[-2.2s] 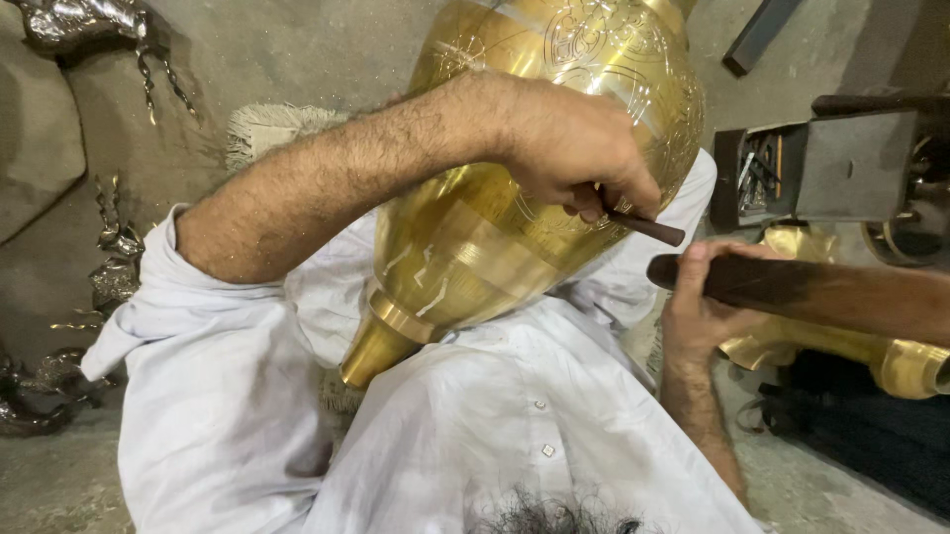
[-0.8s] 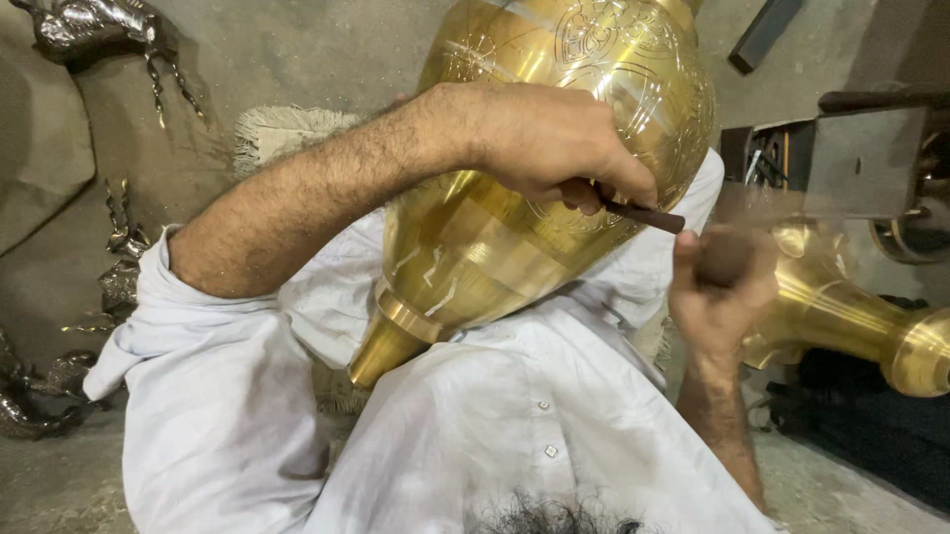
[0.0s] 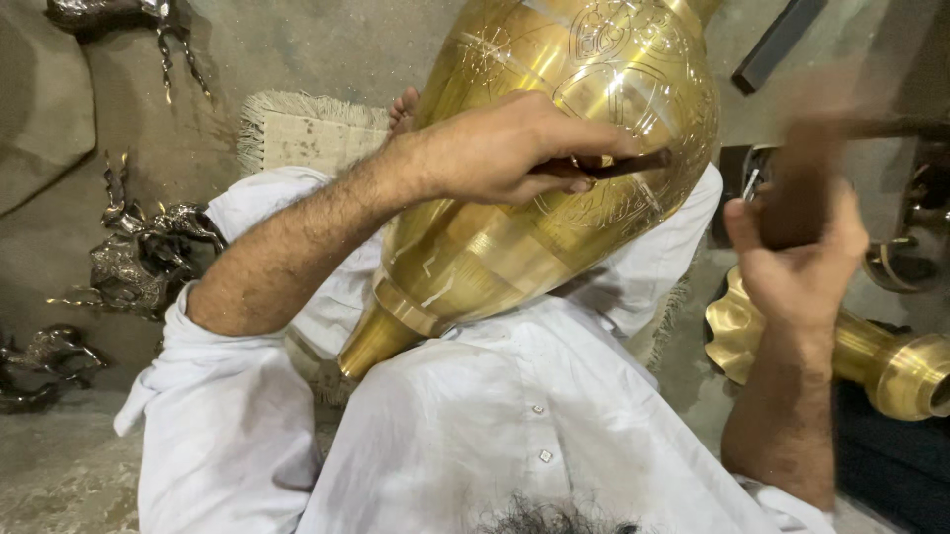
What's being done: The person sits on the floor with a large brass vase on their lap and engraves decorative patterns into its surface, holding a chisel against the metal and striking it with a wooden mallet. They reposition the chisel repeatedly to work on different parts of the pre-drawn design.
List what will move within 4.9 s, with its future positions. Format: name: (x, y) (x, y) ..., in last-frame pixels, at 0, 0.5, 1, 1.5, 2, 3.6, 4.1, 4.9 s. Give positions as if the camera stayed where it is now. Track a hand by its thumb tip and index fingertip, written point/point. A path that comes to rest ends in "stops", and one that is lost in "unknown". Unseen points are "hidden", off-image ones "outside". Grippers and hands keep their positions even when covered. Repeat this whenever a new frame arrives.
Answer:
dark metal chisel: (623, 166) (607, 150) (587, 137) (553, 136) (524, 159) (508, 193) (519, 175) (542, 160)
wooden mallet stick: (809, 156) (887, 78) (898, 31) outside outside hidden (462, 75) (549, 90)
left hand: (590, 194)/(646, 151) (582, 187)/(618, 130) (569, 176)/(588, 116) (551, 178)/(542, 122) (535, 191)/(514, 150) (524, 207)/(498, 196) (534, 195)/(516, 170) (533, 193)/(529, 140)
right hand: (731, 214)/(772, 198) (773, 163)/(813, 147) (799, 130)/(829, 110) (817, 111)/(802, 56) (782, 60)/(768, 1) unknown

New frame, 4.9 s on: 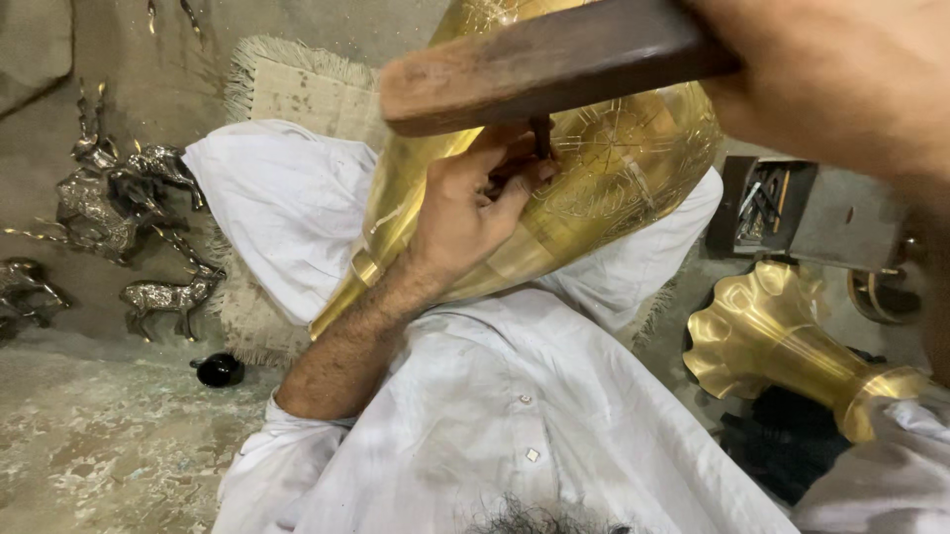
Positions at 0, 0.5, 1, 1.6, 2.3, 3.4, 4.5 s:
dark metal chisel: (542, 141) (596, 142) (621, 180) (626, 222) (642, 213) (602, 138) (609, 139)
wooden mallet stick: (557, 64) (818, 81) (859, 176) (800, 277) (721, 232) (751, 160) (693, 140)
left hand: (529, 175)/(531, 118) (570, 175)/(600, 115) (576, 195)/(654, 157) (576, 217)/(622, 214) (604, 220)/(659, 214) (579, 167)/(616, 115) (574, 166)/(613, 114)
right hand: (647, 87)/(666, 13) (733, 133)/(764, 94) (721, 178)/(763, 158) (693, 240)/(735, 244) (650, 242)/(688, 232) (744, 222)/(783, 192) (745, 173)/(748, 188)

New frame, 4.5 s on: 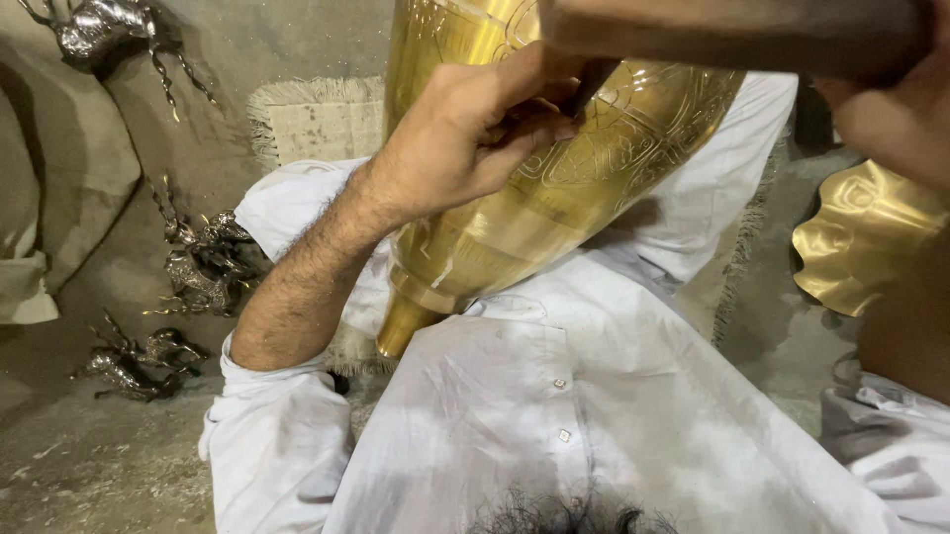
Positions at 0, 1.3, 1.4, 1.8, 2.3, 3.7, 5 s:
dark metal chisel: (588, 86) (631, 125) (621, 121) (626, 133) (636, 202) (591, 107) (596, 96)
wooden mallet stick: (727, 30) (764, 77) (925, 68) (922, 134) (814, 280) (899, 3) (863, 11)
left hand: (560, 128)/(582, 57) (580, 151)/(641, 102) (582, 146)/(642, 91) (588, 159)/(648, 114) (585, 194)/(641, 190) (556, 145)/(598, 74) (562, 143)/(613, 61)
right hand: (808, 49)/(818, 65) (756, 120)/(799, 85) (760, 115)/(807, 81) (775, 118)/(811, 99) (725, 186)/(774, 186) (799, 112)/(867, 54) (774, 129)/(824, 95)

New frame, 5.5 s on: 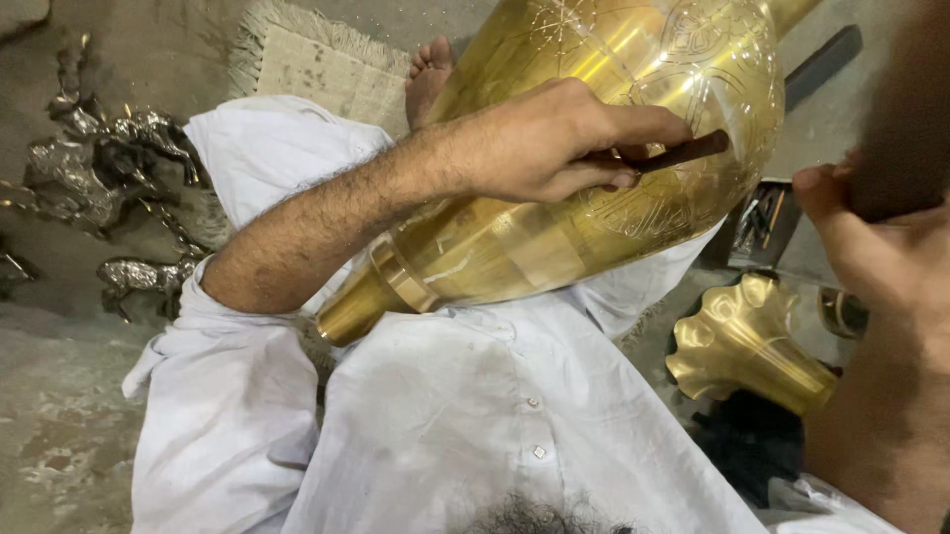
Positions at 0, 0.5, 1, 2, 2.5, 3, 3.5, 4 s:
dark metal chisel: (678, 154) (620, 127) (549, 162) (581, 141) (555, 165) (640, 117) (647, 115) (692, 164)
wooden mallet stick: (905, 104) (902, 47) (679, 91) (813, 40) (675, 125) (773, 152) (777, 185) (872, 190)
left hand: (633, 184)/(688, 130) (600, 172)/(610, 106) (567, 187)/(550, 172) (582, 182)/(574, 124) (565, 190)/(554, 164) (619, 166)/(642, 86) (619, 163)/(647, 91) (640, 194)/(708, 151)
right hand: (796, 187)/(836, 178) (815, 128)/(874, 94) (830, 109)/(886, 66) (825, 141)/(856, 92) (825, 139)/(842, 121) (803, 227)/(853, 182) (769, 249)/(812, 199) (811, 242)/(859, 223)

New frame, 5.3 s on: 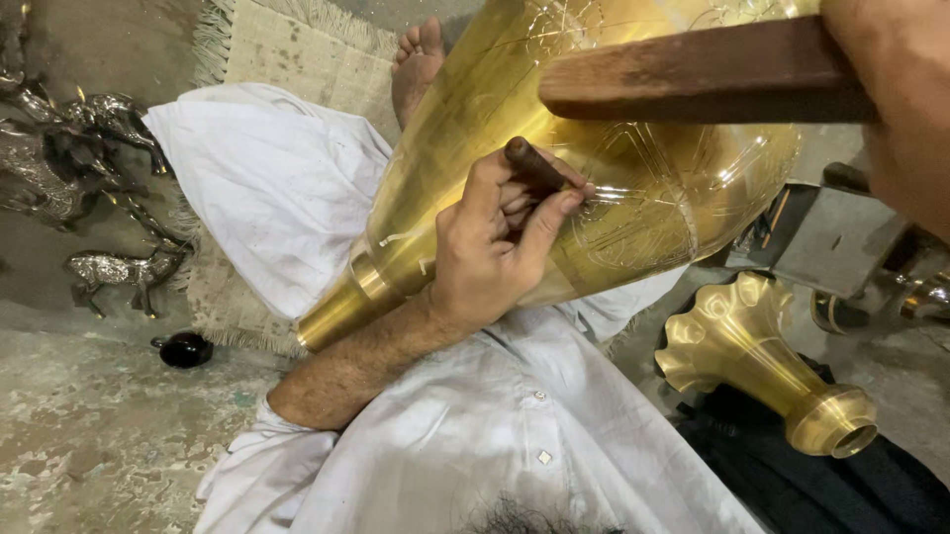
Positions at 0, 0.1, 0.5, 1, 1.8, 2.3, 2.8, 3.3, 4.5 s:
dark metal chisel: (546, 169) (541, 173) (563, 162) (660, 167) (684, 251) (699, 220) (684, 266) (685, 265) (600, 199)
wooden mallet stick: (705, 74) (679, 58) (667, 76) (919, 198) (777, 276) (831, 247) (724, 249) (815, 324) (749, 166)
left hand: (567, 199)/(545, 163) (563, 198)/(535, 157) (562, 192)/(552, 159) (620, 202)/(658, 139) (630, 239)/(680, 249) (651, 229)/(726, 212) (611, 237)/(694, 252) (607, 241)/(710, 255) (584, 221)/(613, 178)
right hand: (821, 120)/(844, 109) (814, 120)/(837, 109) (801, 137)/(823, 124) (815, 195)/(841, 183) (724, 279)/(768, 279) (752, 279)/(805, 272) (699, 287)/(738, 291) (737, 303)/(778, 311) (777, 185)/(793, 142)

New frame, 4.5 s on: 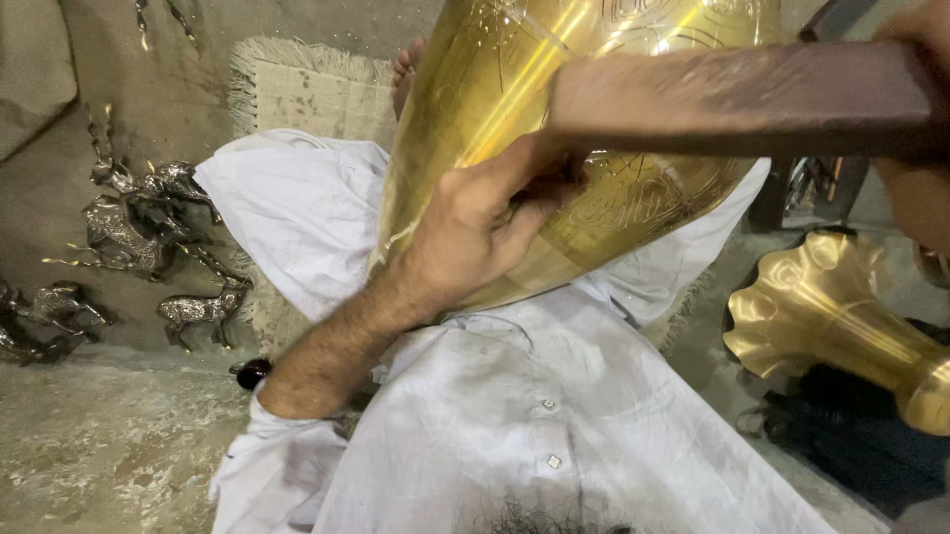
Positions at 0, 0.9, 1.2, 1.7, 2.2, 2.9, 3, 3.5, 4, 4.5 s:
dark metal chisel: (568, 163) (536, 179) (611, 164) (669, 222) (671, 212) (527, 136) (523, 137) (527, 145) (556, 115) (630, 113)
wooden mallet stick: (742, 101) (640, 93) outside (776, 232) (789, 211) (749, 182) (763, 135) (642, 16) outside (866, 2)
left hand: (559, 189)/(573, 138) (544, 196)/(548, 163) (588, 198)/(623, 136) (621, 224)/(678, 210) (590, 202)/(667, 202) (543, 164)/(529, 124) (543, 164)/(524, 116) (535, 171)/(501, 118) (569, 155)/(551, 96) (606, 162)/(638, 85)
right hand: (781, 115)/(783, 63) (780, 76)/(733, 2) (821, 116)/(840, 53) (760, 234)/(805, 229) (766, 251)/(815, 238) (746, 194)/(776, 160) (816, 179)/(849, 146) outside outside (892, 76)/outside

